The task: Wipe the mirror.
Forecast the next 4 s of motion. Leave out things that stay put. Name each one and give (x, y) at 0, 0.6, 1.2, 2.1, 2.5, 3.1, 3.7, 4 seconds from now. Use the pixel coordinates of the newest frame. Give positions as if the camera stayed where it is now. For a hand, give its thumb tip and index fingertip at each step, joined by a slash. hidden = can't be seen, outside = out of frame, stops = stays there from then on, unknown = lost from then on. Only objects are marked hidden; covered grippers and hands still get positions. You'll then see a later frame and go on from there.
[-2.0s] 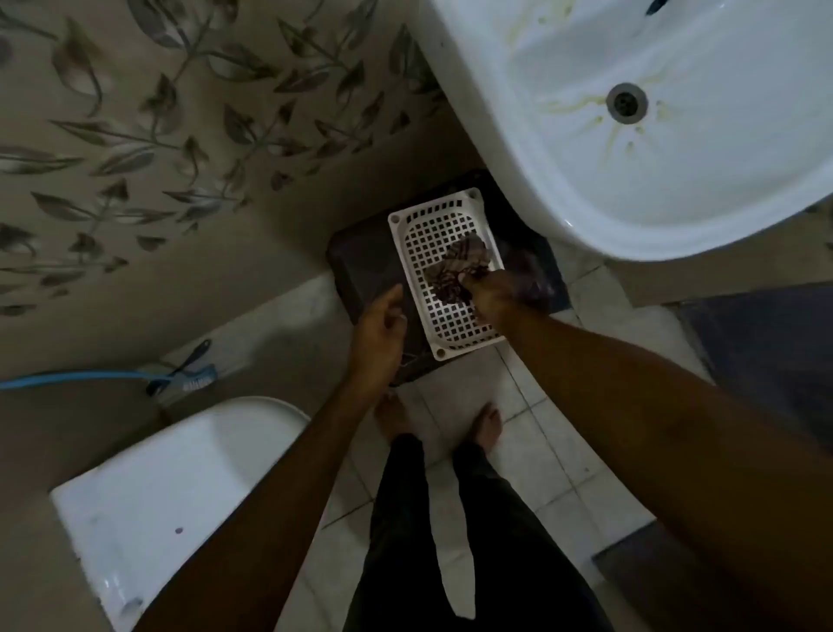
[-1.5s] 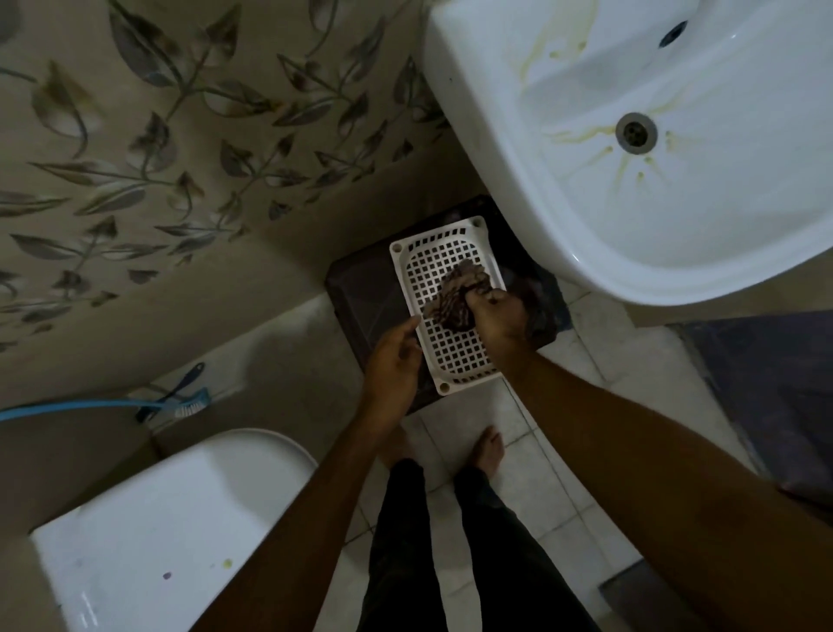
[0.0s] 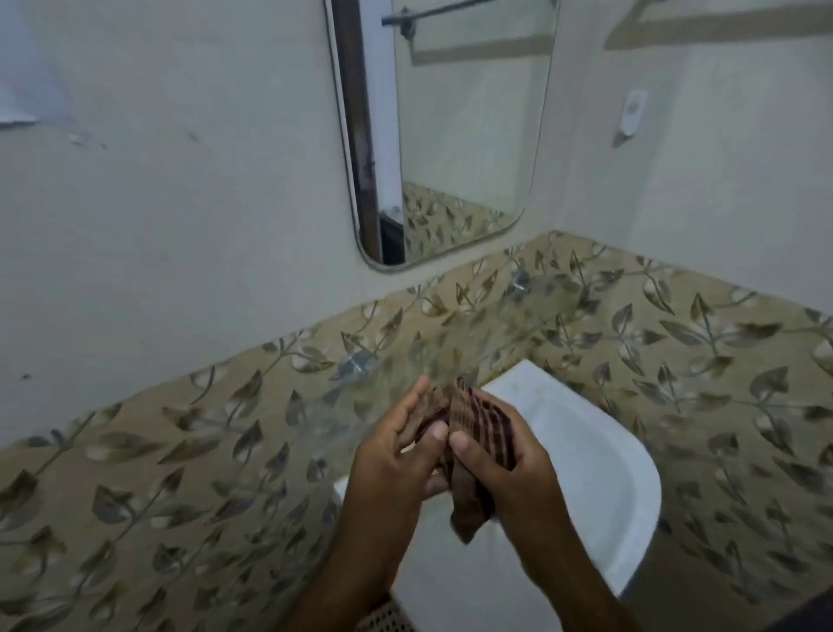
brown checked rag: (469, 447) (440, 176) outside outside outside outside outside outside
left hand: (441, 423)/(432, 377) (416, 148)/(432, 112) (424, 21)/outside outside outside outside outside outside
right hand: (445, 434)/(461, 397) (413, 191)/(453, 115) outside (389, 12)/outside outside outside outside outside

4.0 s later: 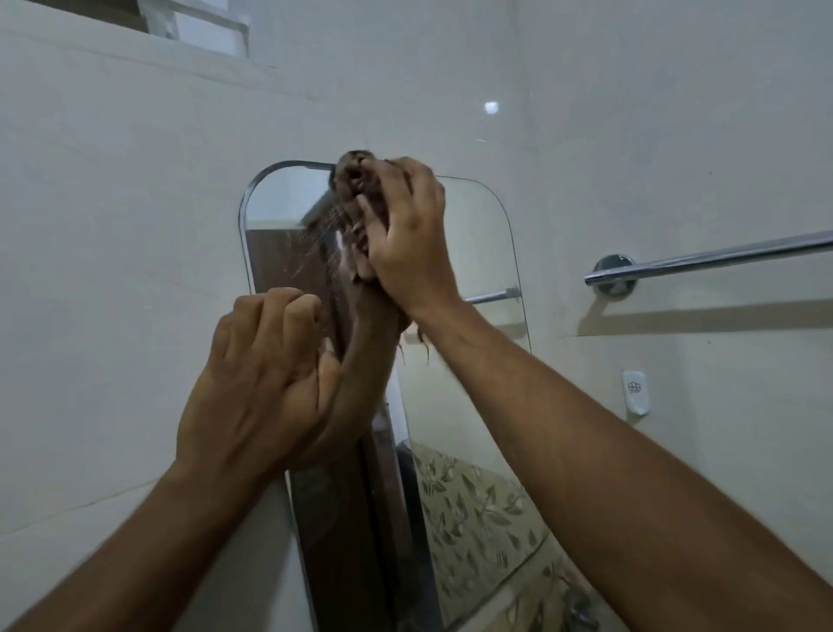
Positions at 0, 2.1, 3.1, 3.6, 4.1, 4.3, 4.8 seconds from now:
brown checked rag: (372, 208) (398, 273) (315, 297) (305, 278) (339, 363) (333, 307) (420, 301)
left hand: (315, 350)/(305, 330) (297, 335)/(301, 323) (273, 322)/(271, 311) (278, 324)/(273, 313) (282, 339)/(283, 325) (287, 341)/(287, 324) (330, 373)/(323, 345)
right hand: (372, 204)/(376, 170) (397, 270)/(401, 231) (287, 329)/(285, 284) (301, 302)/(296, 248) (323, 370)/(317, 320) (333, 334)/(331, 277) (412, 292)/(420, 261)

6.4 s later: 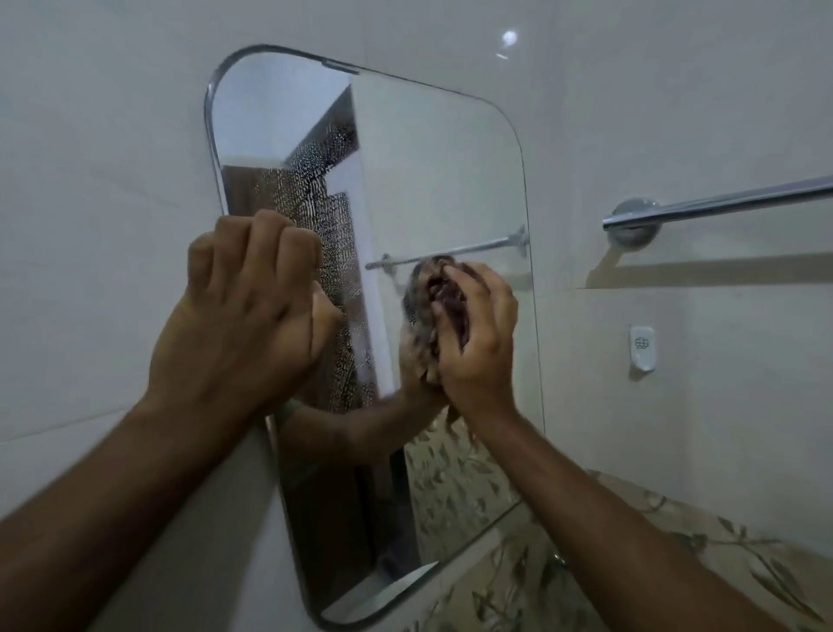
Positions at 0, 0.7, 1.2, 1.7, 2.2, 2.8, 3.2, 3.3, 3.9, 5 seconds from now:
brown checked rag: (448, 310) (493, 293) (383, 309) (327, 390) (329, 441) (328, 469) (338, 534) (333, 504) (426, 511) (452, 495)
left hand: (304, 290)/(291, 268) (298, 285)/(291, 265) (297, 284)/(292, 265) (256, 378)/(272, 347) (262, 392)/(261, 374) (285, 381)/(259, 370) (298, 395)/(264, 375) (301, 403)/(263, 373) (363, 408)/(347, 384) (373, 403)/(362, 364)
right hand: (440, 303)/(452, 268) (487, 278)/(503, 259) (367, 304)/(384, 263) (327, 408)/(317, 342) (324, 463)/(319, 401) (324, 492)/(319, 432) (325, 544)/(331, 495) (330, 522)/(334, 468) (420, 503)/(436, 469) (441, 485)/(459, 452)

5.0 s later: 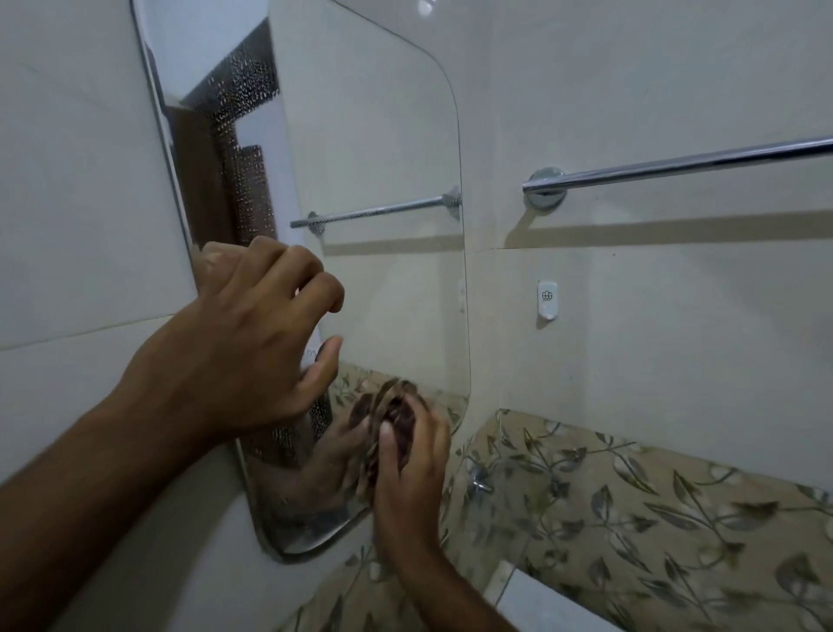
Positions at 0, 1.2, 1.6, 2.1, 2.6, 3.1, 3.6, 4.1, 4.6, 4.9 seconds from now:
brown checked rag: (397, 429) (418, 287) (452, 214) (443, 387) (308, 448) (311, 516) (324, 509) (367, 456) (453, 391) (415, 255)
left hand: (332, 338)/(317, 302) (330, 345)/(320, 313) (328, 342)/(319, 313) (322, 335)/(315, 295) (307, 330)/(311, 290) (314, 328)/(311, 291) (311, 325)/(304, 293) (309, 324)/(300, 295) (316, 339)/(308, 301) (318, 340)/(313, 304)
right hand: (387, 421)/(402, 391) (416, 262)/(426, 251) (450, 199)/(457, 195) (441, 371)/(457, 364) (302, 466)/(298, 410) (310, 538)/(304, 484) (305, 522)/(317, 471) (352, 458)/(373, 423) (449, 386)/(465, 376) (409, 248)/(425, 225)

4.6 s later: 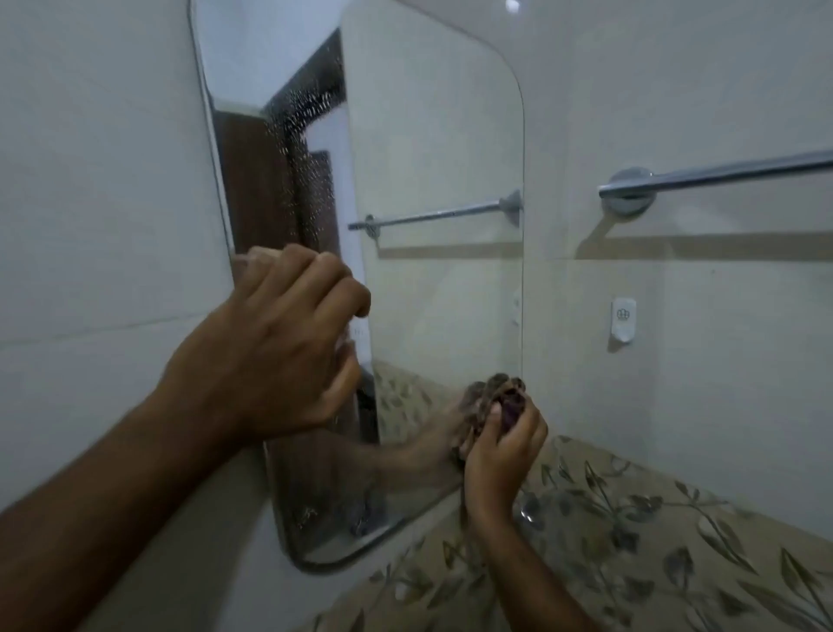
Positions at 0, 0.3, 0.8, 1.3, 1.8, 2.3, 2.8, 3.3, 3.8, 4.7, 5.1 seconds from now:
brown checked rag: (501, 410) (465, 262) (382, 338) (301, 167) (269, 72) (334, 407) (347, 354) (315, 442) (314, 496) (437, 431) (352, 277)
left hand: (346, 346)/(342, 306) (348, 347)/(346, 310) (329, 324)/(334, 294) (277, 271)/(284, 263) (257, 261)/(275, 262) (249, 252)/(268, 254) (260, 261)/(274, 257) (266, 264)/(273, 263) (259, 250)/(267, 252) (274, 271)/(281, 267) (276, 262)/(284, 264)
right hand: (497, 405)/(516, 396) (458, 255)/(479, 231) (357, 362)/(356, 307) (293, 199)/(275, 139) (274, 85)/(244, 3) (320, 429)/(287, 377) (347, 371)/(337, 314) (305, 457)/(297, 412) (312, 514)/(300, 468) (435, 425)/(454, 401) (327, 287)/(339, 231)

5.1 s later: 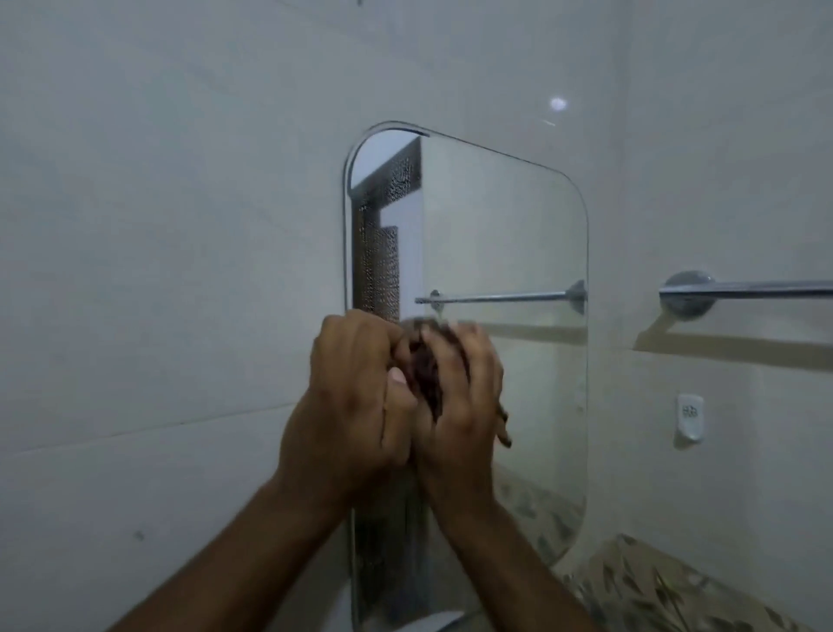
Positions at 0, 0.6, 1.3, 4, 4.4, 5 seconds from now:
brown checked rag: (439, 369) (392, 246) (396, 543) hidden (422, 449) (397, 235)
left hand: (393, 363)/(396, 363) (384, 354)/(386, 316) (392, 360)/(391, 345) (406, 364)/(410, 359) (379, 359)/(388, 345) (372, 353)/(372, 350)
right hand: (415, 375)/(431, 329) (386, 259)/(381, 206) (384, 549)/(378, 507) unknown

